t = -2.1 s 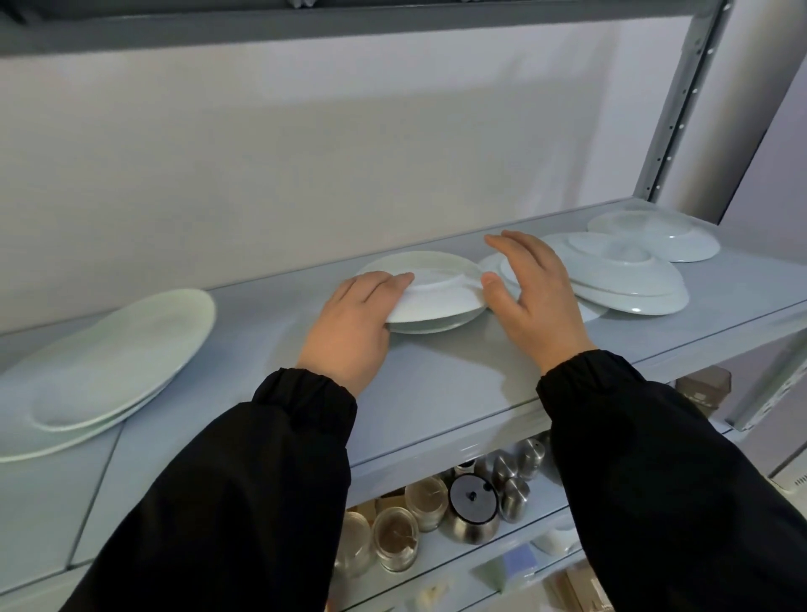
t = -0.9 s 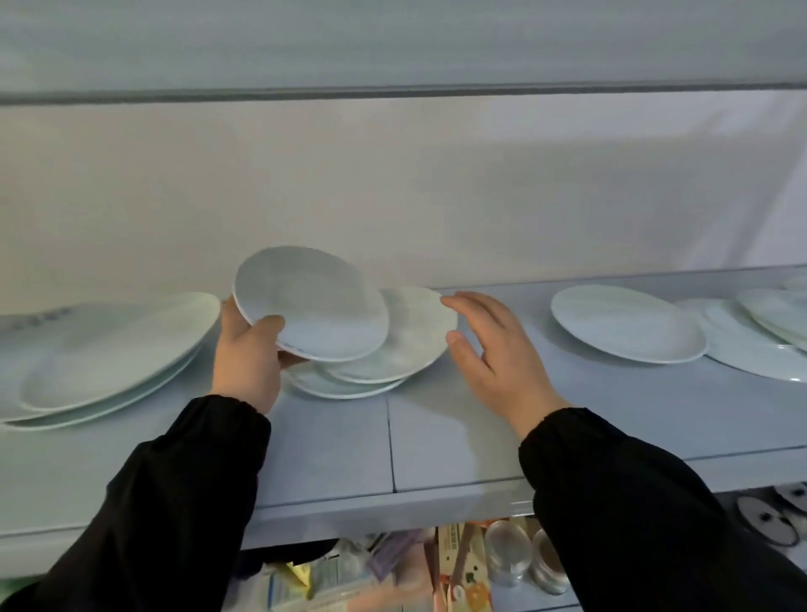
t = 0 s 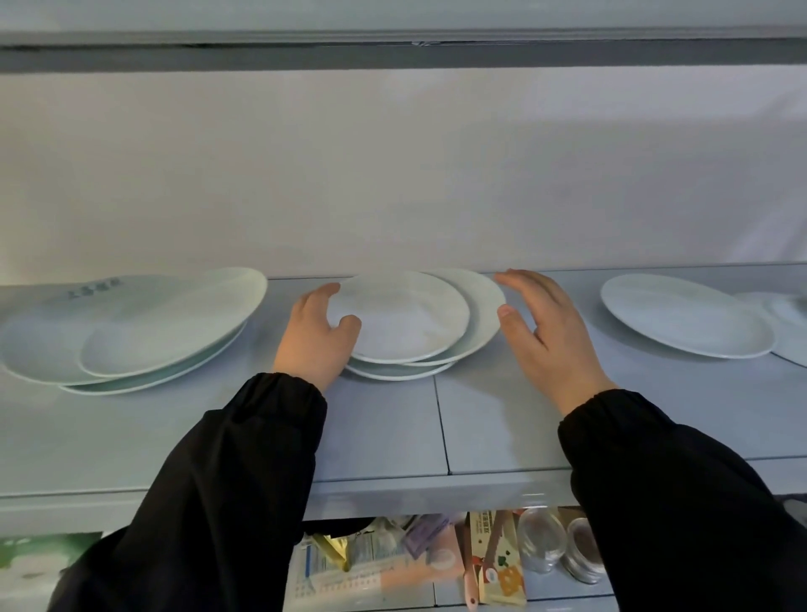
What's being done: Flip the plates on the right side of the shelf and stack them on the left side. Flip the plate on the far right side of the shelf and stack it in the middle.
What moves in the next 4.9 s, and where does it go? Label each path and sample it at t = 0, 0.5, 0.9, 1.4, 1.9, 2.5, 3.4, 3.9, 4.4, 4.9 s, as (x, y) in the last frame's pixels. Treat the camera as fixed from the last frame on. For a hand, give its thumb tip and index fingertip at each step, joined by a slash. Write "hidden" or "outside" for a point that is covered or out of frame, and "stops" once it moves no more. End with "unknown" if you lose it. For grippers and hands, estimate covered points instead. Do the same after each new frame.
white ceramic plate: (687, 315) (687, 315) (687, 315) (687, 315) (678, 311) (534, 252) (428, 299) stops
left hand: (346, 314)/(336, 278) (378, 315)/(380, 295) (447, 328)/(449, 315) (585, 357)/(581, 342) (580, 377)/(579, 369) (351, 343)/(356, 328) (294, 342)/(304, 325) (297, 340)/(303, 321) (423, 345)/(421, 315) (592, 353)/(579, 324)
right hand: (505, 305)/(496, 278) (506, 314)/(501, 282) (582, 309)/(580, 273) (627, 334)/(643, 300) (640, 332)/(626, 330) (572, 286)/(562, 273) (472, 346)/(469, 333) (470, 348)/(468, 313) (532, 343)/(533, 285) (676, 334)/(681, 283)

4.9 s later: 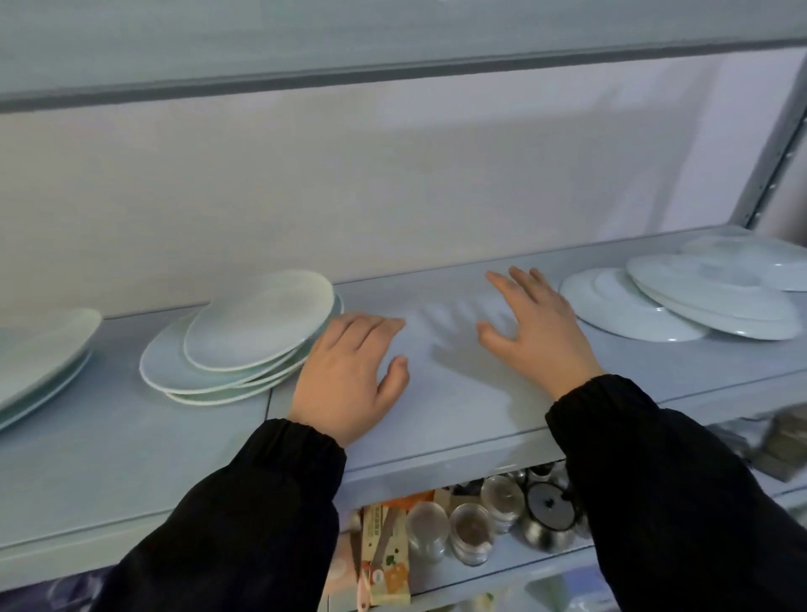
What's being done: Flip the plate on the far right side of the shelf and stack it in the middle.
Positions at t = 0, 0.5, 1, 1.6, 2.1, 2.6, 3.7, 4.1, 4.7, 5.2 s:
white plate with lettering: (709, 283) (709, 283) (709, 283) (709, 283) (709, 283) (716, 283) (489, 298) (514, 302) (548, 297) (548, 297)
left hand: (394, 353)/(392, 326) (500, 343)/(489, 315) (603, 332)/(594, 301) (655, 308)/(653, 275) (724, 324)/(736, 262) (689, 323)/(699, 285) (422, 308)/(412, 283) (445, 309)/(428, 275) (447, 307)/(429, 277) (436, 298)/(434, 272)
right hand: (484, 323)/(492, 274) (577, 302)/(577, 258) (628, 290)/(641, 248) (727, 314)/(760, 260) (731, 315)/(775, 253) (738, 312)/(793, 250) (638, 339)/(659, 282) (630, 345)/(644, 291) (633, 343)/(636, 297) (669, 345)/(683, 293)

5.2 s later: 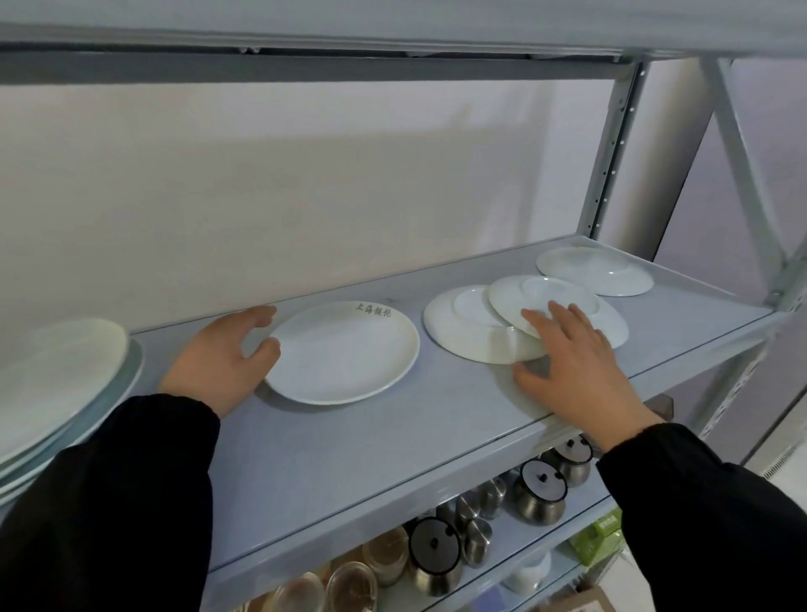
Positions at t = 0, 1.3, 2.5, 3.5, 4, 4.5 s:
white plate with lettering: (557, 310) (494, 250) (387, 314) (375, 323) stops
white plate with lettering: (473, 323) (473, 323) (473, 323) (473, 323) (473, 323) (503, 364)
left hand: (273, 340)/(273, 308) (279, 337)/(290, 316) (272, 339)/(277, 316) stops
right hand: (518, 365)/(527, 311) (554, 276)/(518, 229) (436, 309)/(419, 279) (435, 307)/(438, 266) (464, 288)/(482, 248) (505, 399)/(494, 331)

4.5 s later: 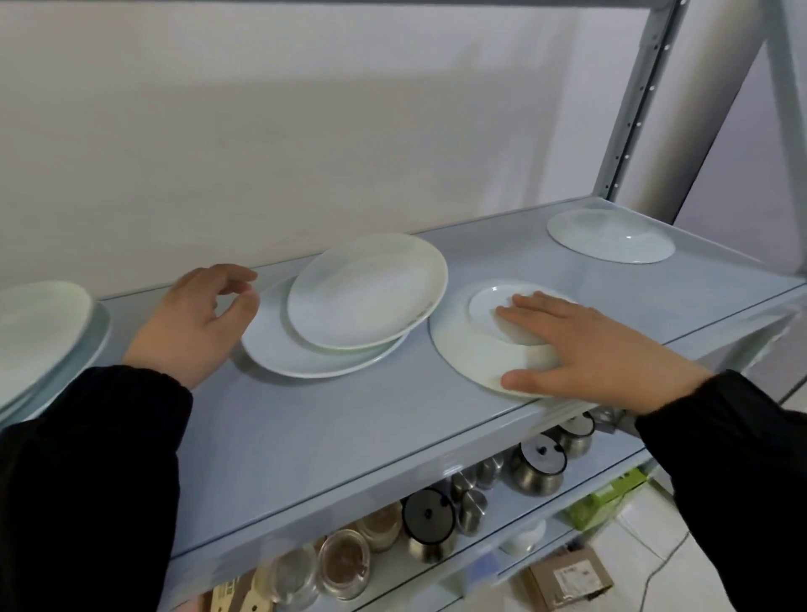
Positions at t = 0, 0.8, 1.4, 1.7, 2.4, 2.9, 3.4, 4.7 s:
white plate with lettering: (507, 337) (533, 391) (346, 237) (325, 271) (298, 300) stops
white plate with lettering: (610, 235) (610, 235) (610, 235) (610, 235) (610, 235) (610, 235) (610, 235) (604, 306)
left hand: (254, 296)/(260, 280) (265, 305)/(273, 293) (212, 287)/(221, 275) (182, 281)/(191, 256) (229, 290)/(241, 272) (395, 309)/(388, 291) (610, 279)/(598, 269) (655, 372)/(586, 331)
right hand: (507, 376)/(498, 300) (577, 404)/(524, 364) (418, 256)/(407, 228) (387, 268)/(373, 227) (335, 308)/(334, 288) (460, 282)/(450, 261) (646, 228)/(635, 219) (640, 220)/(619, 215)

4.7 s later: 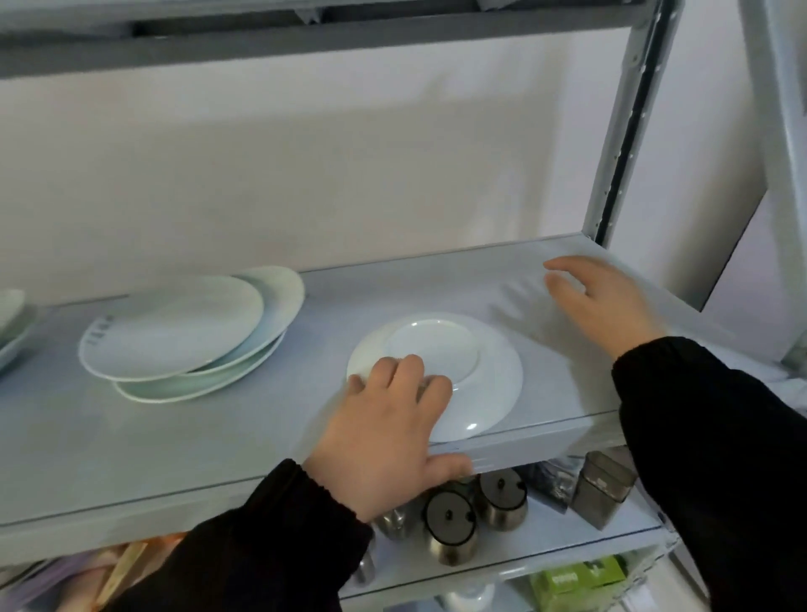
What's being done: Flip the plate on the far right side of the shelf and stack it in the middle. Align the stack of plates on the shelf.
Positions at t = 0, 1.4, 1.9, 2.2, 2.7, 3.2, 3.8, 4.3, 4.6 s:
white plate with lettering: (435, 375) (162, 328) (165, 295) (226, 293) (240, 314) (232, 315) stops
left hand: (473, 463)/(428, 398) (67, 338)/(64, 311) (95, 307)/(104, 281) (173, 313)/(177, 289) (189, 325)/(180, 281) (64, 294)/(71, 261) outside outside outside
right hand: (548, 277)/(543, 266) (353, 299)/(351, 293) (326, 299)/(322, 292) (339, 301)/(341, 291) (337, 304)/(337, 294) (284, 306)/(289, 265) (36, 334)/(70, 262) outside outside

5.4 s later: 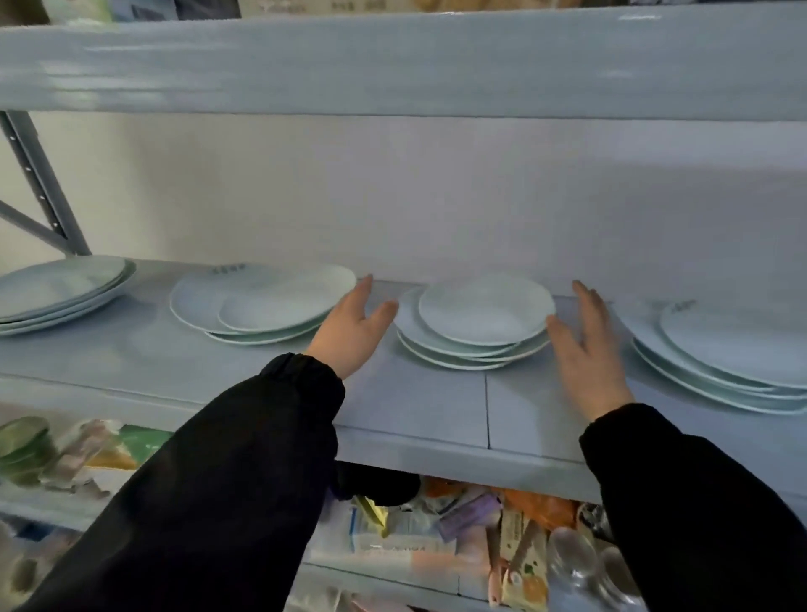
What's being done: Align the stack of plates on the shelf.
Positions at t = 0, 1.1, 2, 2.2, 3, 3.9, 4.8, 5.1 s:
white ceramic plate: (414, 326) (461, 350) (458, 362) (465, 372) (488, 418) stops
white ceramic plate: (485, 310) (466, 313) (463, 328) (470, 335) (493, 368) stops
white ceramic plate: (517, 352) (479, 361) (459, 369) (467, 379) (488, 423) stops
white ceramic plate: (454, 363) (456, 366) (458, 374) (466, 385) (487, 429) stops
left hand: (393, 297)/(369, 272) (412, 309)/(406, 293) (403, 310)/(416, 321) (402, 313)/(417, 325) (429, 365)/(425, 332) (427, 401)/(434, 331) (436, 396)/(440, 335) (436, 397)/(442, 339)
right hand: (551, 315)/(575, 281) (532, 326)/(528, 307) (526, 331)/(517, 332) (538, 330)/(530, 334) (560, 349)/(553, 338) (553, 381)/(554, 345) (560, 370)/(549, 361) (559, 367)/(548, 363)

